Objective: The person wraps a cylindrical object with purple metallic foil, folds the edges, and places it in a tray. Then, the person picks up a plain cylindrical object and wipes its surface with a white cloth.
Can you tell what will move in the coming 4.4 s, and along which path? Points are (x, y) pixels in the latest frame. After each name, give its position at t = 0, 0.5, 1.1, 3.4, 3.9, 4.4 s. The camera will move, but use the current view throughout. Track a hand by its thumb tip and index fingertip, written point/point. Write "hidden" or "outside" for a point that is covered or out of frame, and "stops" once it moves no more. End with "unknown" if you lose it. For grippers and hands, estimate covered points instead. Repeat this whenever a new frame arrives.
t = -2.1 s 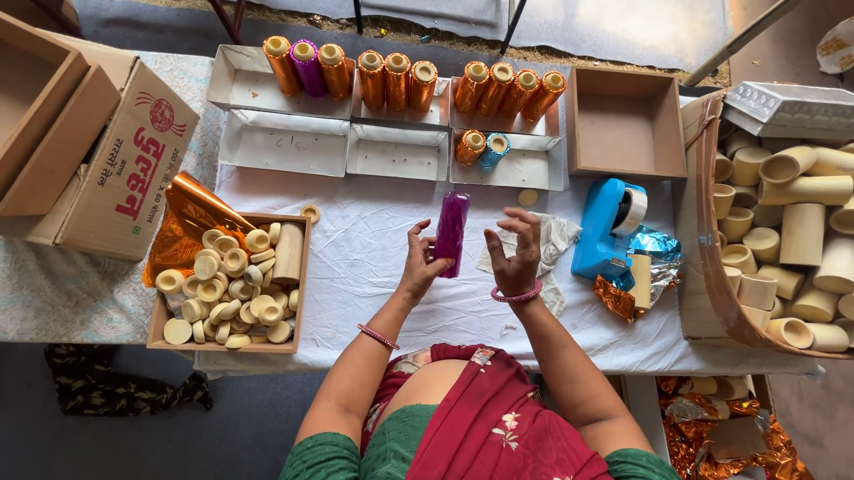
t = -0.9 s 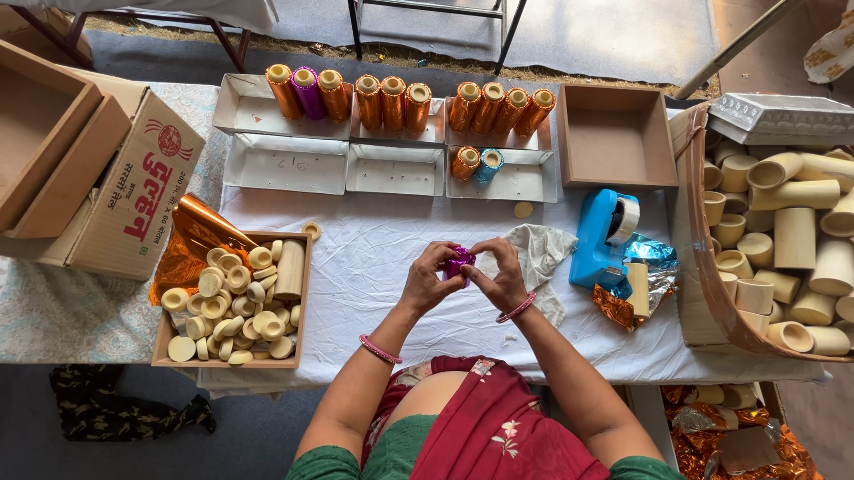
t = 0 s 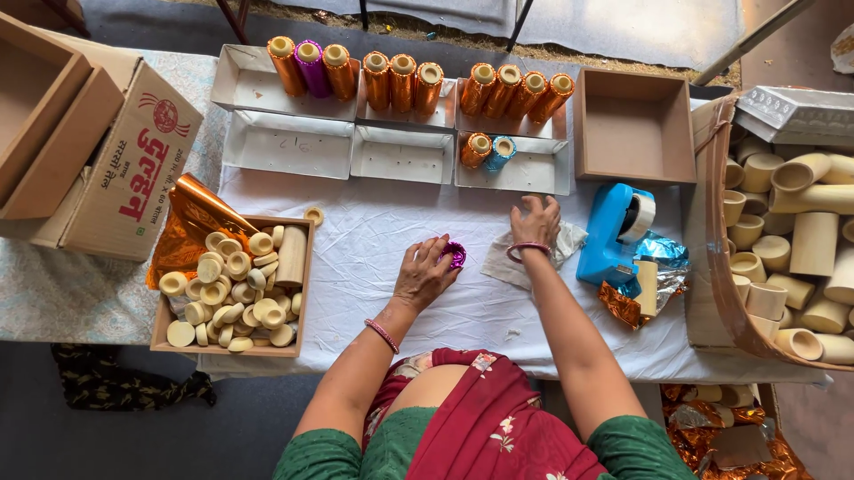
purple foil-wrapped cylinder: (452, 255) (449, 255) (450, 258) (532, 165) (531, 155) (525, 154)
small round wooden cap: (513, 224) (494, 238) (462, 256) (538, 158) (537, 148) (530, 148)
left hand: (457, 272)/(448, 255) (455, 265)/(445, 256) (458, 271)/(449, 248) outside outside unknown
right hand: (515, 208)/(524, 201) (489, 240)/(500, 229) (462, 262)/(465, 241) (538, 184)/(552, 149) (528, 164)/(543, 133) (504, 205)/(511, 177)

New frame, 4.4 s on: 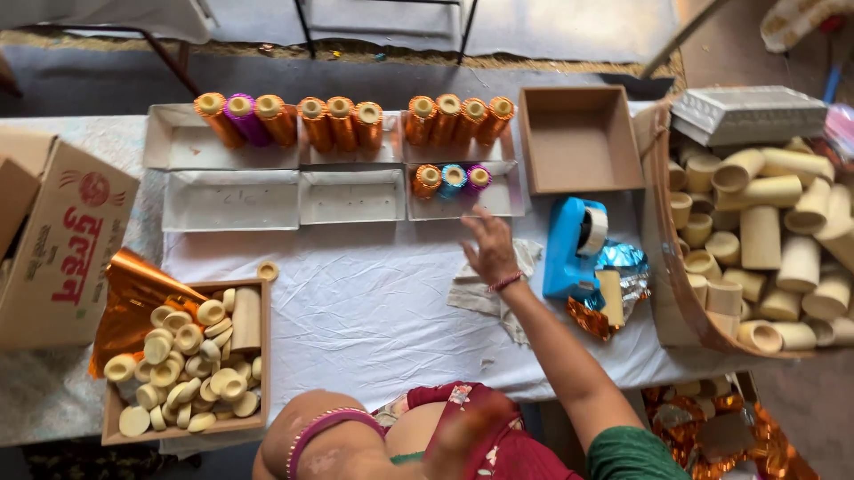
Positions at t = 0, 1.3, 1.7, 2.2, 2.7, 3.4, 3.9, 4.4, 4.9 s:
white wiping cloth: (492, 285) (505, 282) (475, 272) (464, 276) (452, 288) (449, 311) (444, 279) (434, 291) (443, 311)
plain cream cylinder: hidden (458, 286) (407, 291) (435, 305) (428, 302) (432, 312) (435, 306) (407, 281) (411, 282)
right hand: (468, 240)/(471, 213) (485, 285)/(491, 262) (479, 290)/(474, 282) (461, 253)/(458, 259) (451, 274)/(451, 268) (441, 274)/(440, 277) (433, 278)/(434, 255) (430, 298)/(424, 280) (441, 289)/(435, 276)

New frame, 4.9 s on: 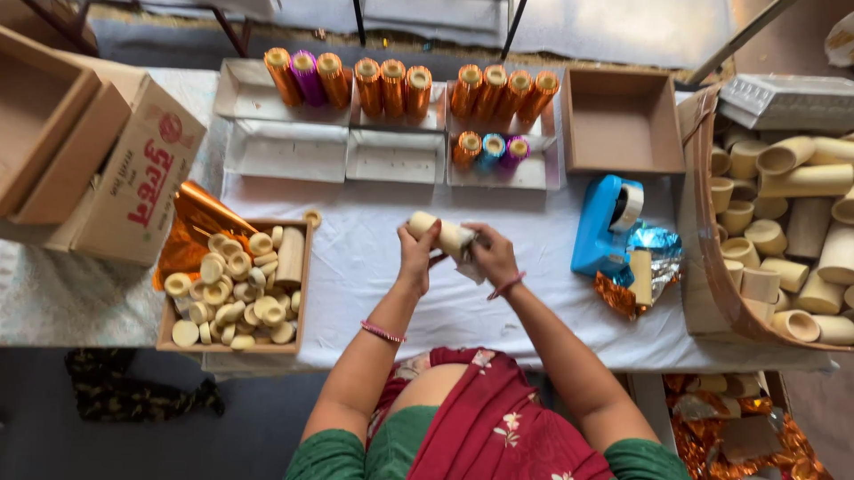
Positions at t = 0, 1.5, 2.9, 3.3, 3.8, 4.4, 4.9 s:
white wiping cloth: (470, 259) (445, 229) (475, 257) (471, 246) (424, 248) (426, 244) (442, 232)
plain cream cylinder: (440, 233) (432, 276) (461, 265) (458, 267) (430, 242) (433, 244) (433, 258)
left hand: (437, 224)/(419, 220) (428, 257)/(441, 249) (450, 251)/(463, 241) (446, 248)/(460, 246) (412, 233)/(432, 234) (416, 239)/(428, 237) (418, 231)/(445, 246)
right hand: (468, 242)/(463, 228) (437, 263)/(432, 240) (475, 274)/(469, 259) (467, 281)/(459, 271) (426, 272)/(421, 257) (430, 264)/(421, 254) (441, 253)/(436, 239)

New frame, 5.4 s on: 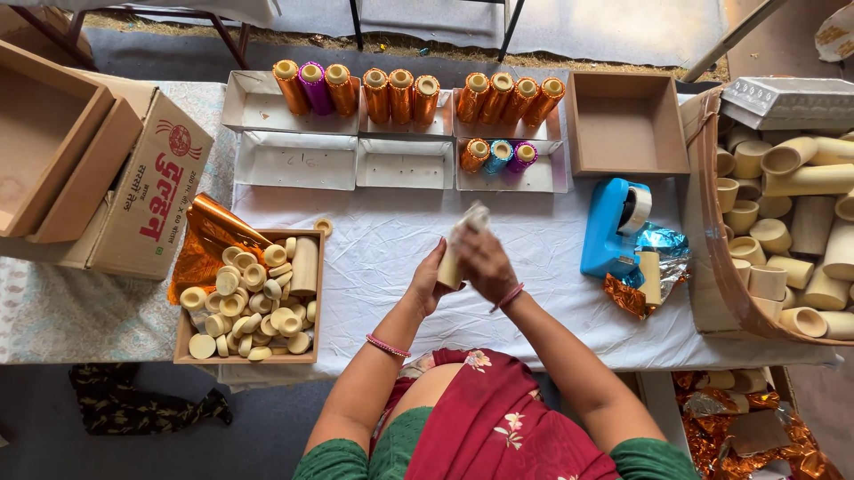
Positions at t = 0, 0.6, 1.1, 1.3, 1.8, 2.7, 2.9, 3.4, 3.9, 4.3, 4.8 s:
white wiping cloth: (470, 224) (482, 242) (475, 278) (486, 274) (466, 234) (469, 230) (475, 228) (474, 226) (474, 227) (464, 238) (454, 249)
plain cream cylinder: (454, 261) (447, 260) (465, 252) (458, 250) (446, 250) (445, 247) (446, 247) (450, 248) (450, 249) (458, 251) (445, 243)
left hand: (442, 240)/(459, 247) (445, 254)/(454, 244) (464, 249)/(445, 226) (464, 254)/(431, 233) (463, 264)/(447, 244) (455, 267)/(447, 243) (453, 266)/(446, 240) (455, 269)/(449, 242) (457, 270)/(449, 244) (458, 272)/(450, 247) (434, 232)/(445, 231)
right hand: (454, 267)/(448, 249) (471, 240)/(472, 228) (478, 235)/(466, 224) (481, 240)/(467, 238) (456, 256)/(456, 233) (462, 253)/(457, 234) (468, 251)/(461, 232) (468, 248)/(462, 230) (466, 252)/(461, 234) (464, 256)/(460, 240) (453, 263)/(449, 249)

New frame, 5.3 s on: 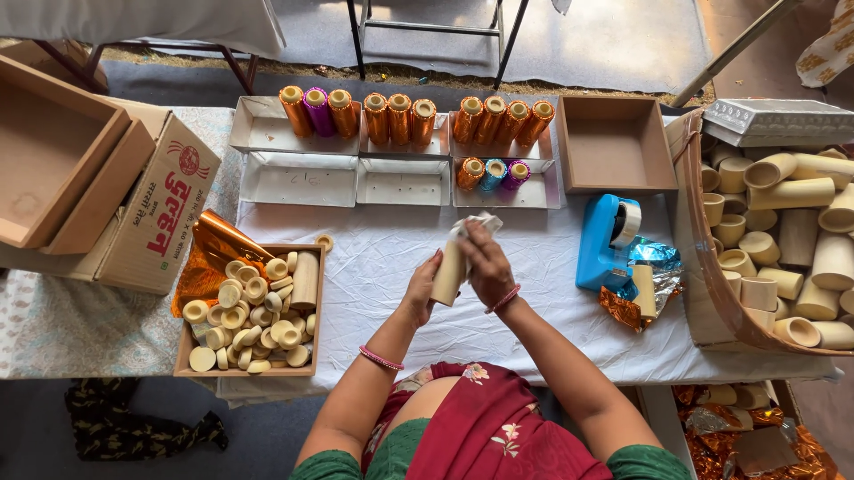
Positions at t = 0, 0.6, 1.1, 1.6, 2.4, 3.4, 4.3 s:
white wiping cloth: (475, 229) (451, 242) (447, 252) (454, 254) (442, 284) (454, 252) (446, 252)
plain cream cylinder: (450, 272) (437, 272) (438, 270) (439, 266) (413, 268) (441, 265) (437, 260)
left hand: (435, 248)/(451, 253) (425, 246)/(443, 245) (427, 244)/(445, 247) (428, 243)/(444, 248) (400, 254)/(393, 249) (438, 278)/(440, 249) (433, 274)/(439, 244)
right hand: (459, 263)/(449, 250) (439, 292)/(433, 264) (446, 277)/(439, 259) (452, 274)/(443, 261) (435, 280)/(431, 264) (460, 264)/(454, 250) (450, 261)/(442, 255)

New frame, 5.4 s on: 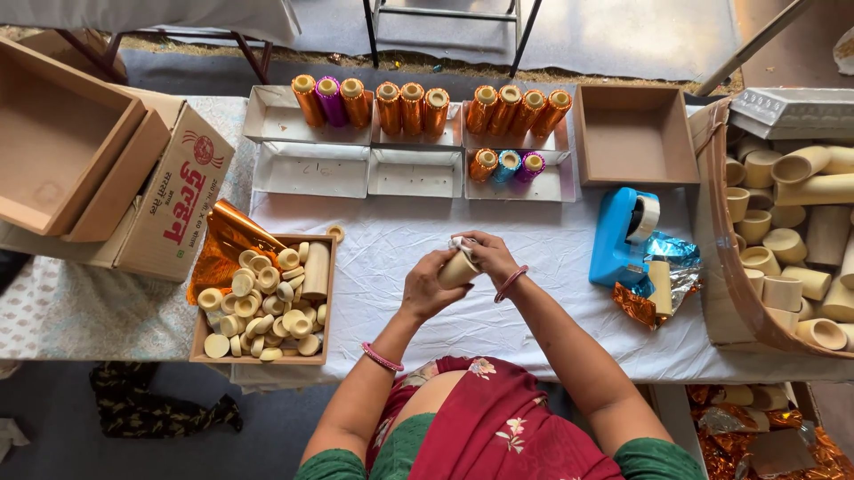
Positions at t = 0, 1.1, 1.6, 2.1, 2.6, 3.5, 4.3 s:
white wiping cloth: (463, 248) (465, 258) (460, 261) (460, 238) (458, 258) (452, 259) (441, 254)
plain cream cylinder: (456, 269) (445, 255) (449, 260) (450, 255) (442, 254) (439, 261) (429, 246)
left hand: (470, 288)/(456, 253) (463, 271)/(452, 243) (463, 275)/(452, 240) (453, 273)/(450, 239) (447, 271)/(442, 235) (449, 274)/(443, 239) (416, 239)/(430, 234)
right hand: (462, 241)/(453, 237) (472, 249)/(462, 236) (458, 255)/(458, 249) (468, 248)/(466, 235) (457, 252)/(453, 240) (461, 260)/(449, 250) (434, 286)/(427, 258)

